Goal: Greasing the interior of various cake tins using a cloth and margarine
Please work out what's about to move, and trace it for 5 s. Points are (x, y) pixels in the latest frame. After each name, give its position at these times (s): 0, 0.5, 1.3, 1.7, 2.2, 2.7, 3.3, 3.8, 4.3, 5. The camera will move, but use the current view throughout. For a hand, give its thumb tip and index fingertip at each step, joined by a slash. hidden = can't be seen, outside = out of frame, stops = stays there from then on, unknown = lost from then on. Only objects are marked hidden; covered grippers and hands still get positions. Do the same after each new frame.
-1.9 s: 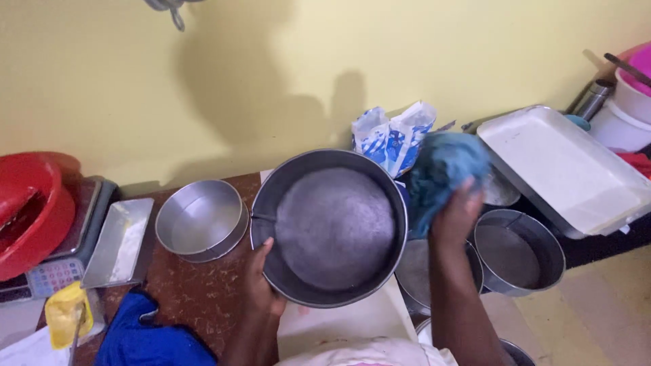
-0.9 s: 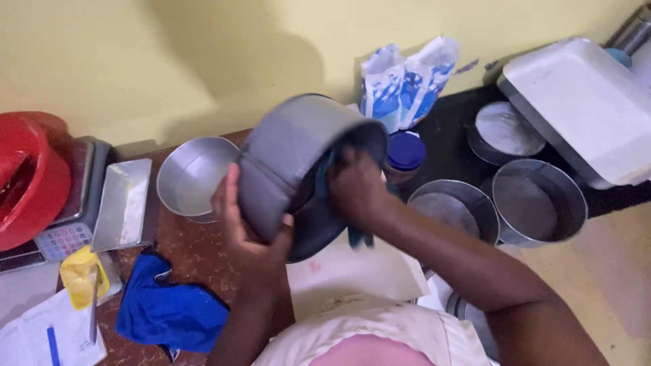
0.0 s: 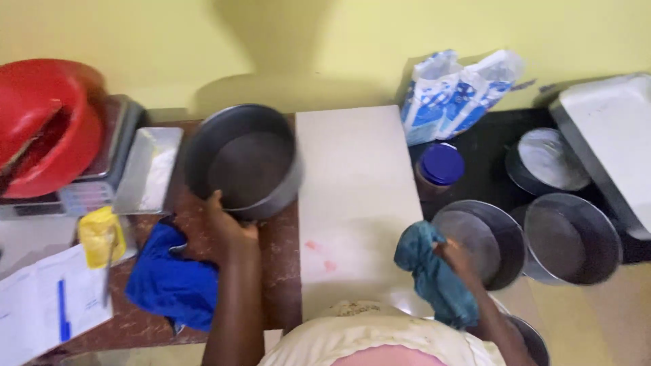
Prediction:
teal cloth: (435, 272) (503, 297) (549, 327) (519, 242) (411, 183) (382, 219) (379, 230) (426, 238) (361, 251) (253, 218)
large dark round cake tin: (244, 163) (233, 148) (221, 144) stops
grey round cake tin: (480, 244) (480, 244) (496, 279) (436, 236) (408, 206) (394, 208) (373, 206) (187, 248) (91, 278) (140, 259)
left hand: (217, 183)/(219, 183) (238, 170)/(200, 179) (371, 267)/(366, 234) (380, 237)/(352, 193) (373, 229)/(325, 165) (357, 221)/(314, 174) (338, 222)/(300, 182) (167, 309)/(104, 297) (35, 346)/outside (65, 328)/(72, 316)
right hand: (429, 245)/(426, 248) (510, 284)/(512, 296) (547, 311)/(564, 311) (500, 225)/(541, 222) (404, 194)/(405, 185) (392, 236)/(387, 214) (383, 242)/(384, 225) (424, 243)/(433, 223) (335, 253)/(346, 227) (253, 215)/(251, 208)

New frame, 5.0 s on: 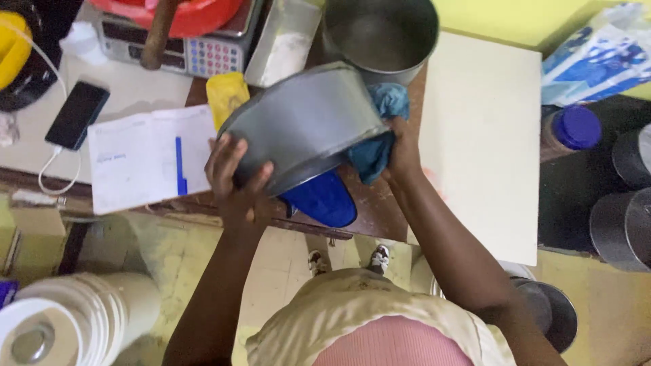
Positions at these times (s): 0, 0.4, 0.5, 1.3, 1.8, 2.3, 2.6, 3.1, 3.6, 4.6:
teal cloth: (379, 127) (384, 102) (387, 102) (428, 110) (386, 220) (425, 218) (472, 200) (473, 207) (478, 200) (515, 176)
grey round cake tin: (303, 130) (294, 132) (296, 132) (315, 137) (456, 150) (504, 150) (506, 158) (517, 151) (525, 140) (492, 158)
left hand: (248, 173)/(274, 160) (268, 180)/(269, 187) (262, 178)/(261, 182) (266, 162)/(226, 108) (411, 172)/(396, 126) (467, 163)/(474, 122) (491, 146)/(497, 108) (522, 135)/(543, 114) (543, 116)/(558, 107) (452, 152)/(463, 115)
right hand: (382, 124)/(378, 117) (387, 117)/(382, 114) (387, 114)/(383, 111) (430, 119)/(434, 109) (380, 191)/(382, 193) (432, 193)/(423, 187) (468, 179)/(472, 168) (453, 189)/(449, 180) (479, 190)/(467, 177) (501, 176)/(507, 156)

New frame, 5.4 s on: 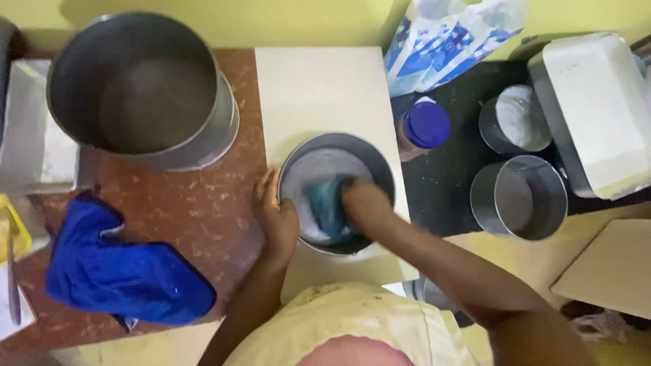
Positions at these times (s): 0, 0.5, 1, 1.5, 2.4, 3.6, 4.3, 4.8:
teal cloth: (328, 203) (341, 199) (315, 241) (436, 121) (383, 197) (354, 213) (383, 216) (471, 161)
grey round cake tin: (336, 193) (338, 197) (342, 200) (367, 202) (390, 196) (351, 187) (368, 178) (405, 193)
left hand: (282, 206)/(280, 171) (284, 207)/(283, 171) (284, 203)/(283, 173) (342, 210)/(324, 205) (348, 178)/(353, 198) (270, 167)/(268, 174) (296, 165)/(298, 158) (346, 237)/(317, 241)
right hand: (345, 199)/(345, 200) (337, 189)/(335, 189) (311, 267)/(314, 237) (411, 177)/(410, 160) (364, 224)/(377, 200) (345, 232)/(349, 196) (373, 234)/(390, 202) (459, 178)/(450, 139)

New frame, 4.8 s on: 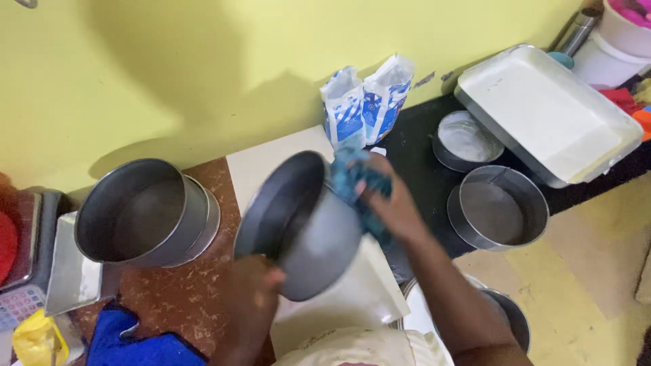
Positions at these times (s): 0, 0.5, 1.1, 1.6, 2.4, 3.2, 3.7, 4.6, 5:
teal cloth: (361, 188) (368, 167) (300, 235) (302, 208) (349, 246) outside (458, 355) outside outside
grey round cake tin: (298, 226) (325, 257) (334, 226) (323, 233) (296, 214) (253, 170) stops
grey round cake tin: (505, 320) (505, 320) (505, 320) (505, 320) (505, 320) (505, 320) (505, 320) (431, 296) (197, 361)
left hand: (289, 276)/(274, 288) (227, 256)/(234, 246) (287, 244)/(249, 209) (281, 255)/(245, 216) (260, 226)/(254, 234) (284, 239)/(281, 232) (308, 275)/(311, 268) (357, 340)/(338, 285) outside/(132, 341)
right hand: (353, 203)/(343, 177) (376, 164)/(355, 157) (313, 248)/(303, 231) (306, 211)/(293, 202) (343, 224)/(328, 224) (490, 348)/outside (468, 338)/(469, 353) (433, 348)/(423, 343) (299, 349)/(300, 353)

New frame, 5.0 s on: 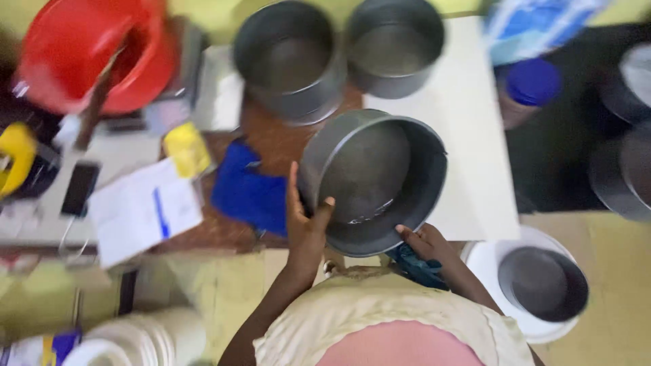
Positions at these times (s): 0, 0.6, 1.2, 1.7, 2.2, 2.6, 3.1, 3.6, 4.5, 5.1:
teal cloth: (417, 264) (390, 257) (402, 260) (419, 239) (395, 170) (381, 158) (393, 166) (393, 151) (385, 153) (412, 164)
grey round cake tin: (372, 182) (216, 192) (226, 210) (281, 172) (362, 174) (356, 157) (351, 152) (345, 122) (359, 121) (363, 119)
left hand: (331, 199)/(292, 160) (232, 224)/(184, 205) (244, 228)/(228, 219) (248, 192)/(242, 152) (347, 188)/(332, 156) (349, 189)/(344, 157) (350, 178)/(354, 147) (354, 180)/(346, 149) (360, 152)/(359, 130) (353, 152)/(362, 122)
right hand: (400, 229)/(395, 235) (379, 240)/(387, 251) (392, 249)/(400, 252) (412, 230)/(424, 217) (392, 193)/(403, 168) (379, 171)/(376, 159) (401, 168)/(397, 154) (400, 153)/(400, 142) (379, 161)/(377, 146) (415, 163)/(420, 168)

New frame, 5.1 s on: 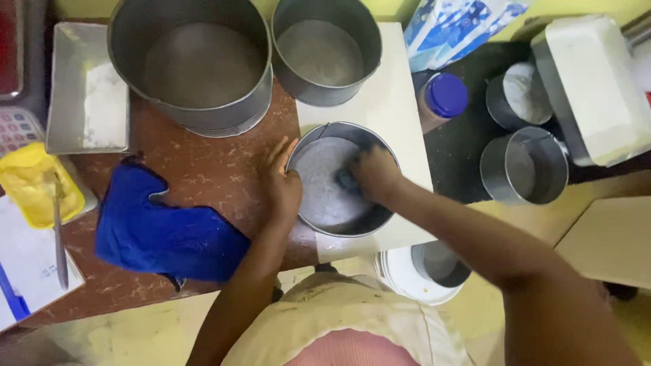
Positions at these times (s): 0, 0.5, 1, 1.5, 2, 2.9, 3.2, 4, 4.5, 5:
teal cloth: (350, 177) (343, 208) (324, 174) (359, 145) (328, 174) (345, 196) (342, 205) (344, 221) (391, 210) (453, 126)
grey round cake tin: (342, 179) (342, 197) (346, 196) (346, 195) (347, 189) (353, 197) (350, 201) (343, 194) (350, 189) (399, 181)
left hand: (289, 170)/(298, 137) (294, 171)/(306, 147) (303, 158)/(307, 147) (306, 156)/(305, 154) (302, 156)/(305, 144) (315, 158)/(316, 152) (318, 155)/(318, 149) (299, 169)/(311, 146) (303, 166)/(315, 138) (373, 184)/(351, 193)
right hand: (353, 176)/(358, 180) (335, 192)/(350, 176) (307, 198)/(309, 177) (352, 151)/(345, 128) (335, 154)/(348, 153) (308, 191)/(328, 167) (321, 237)/(320, 230) (337, 235)/(338, 232) (350, 261)/(350, 241) (442, 156)/(448, 138)

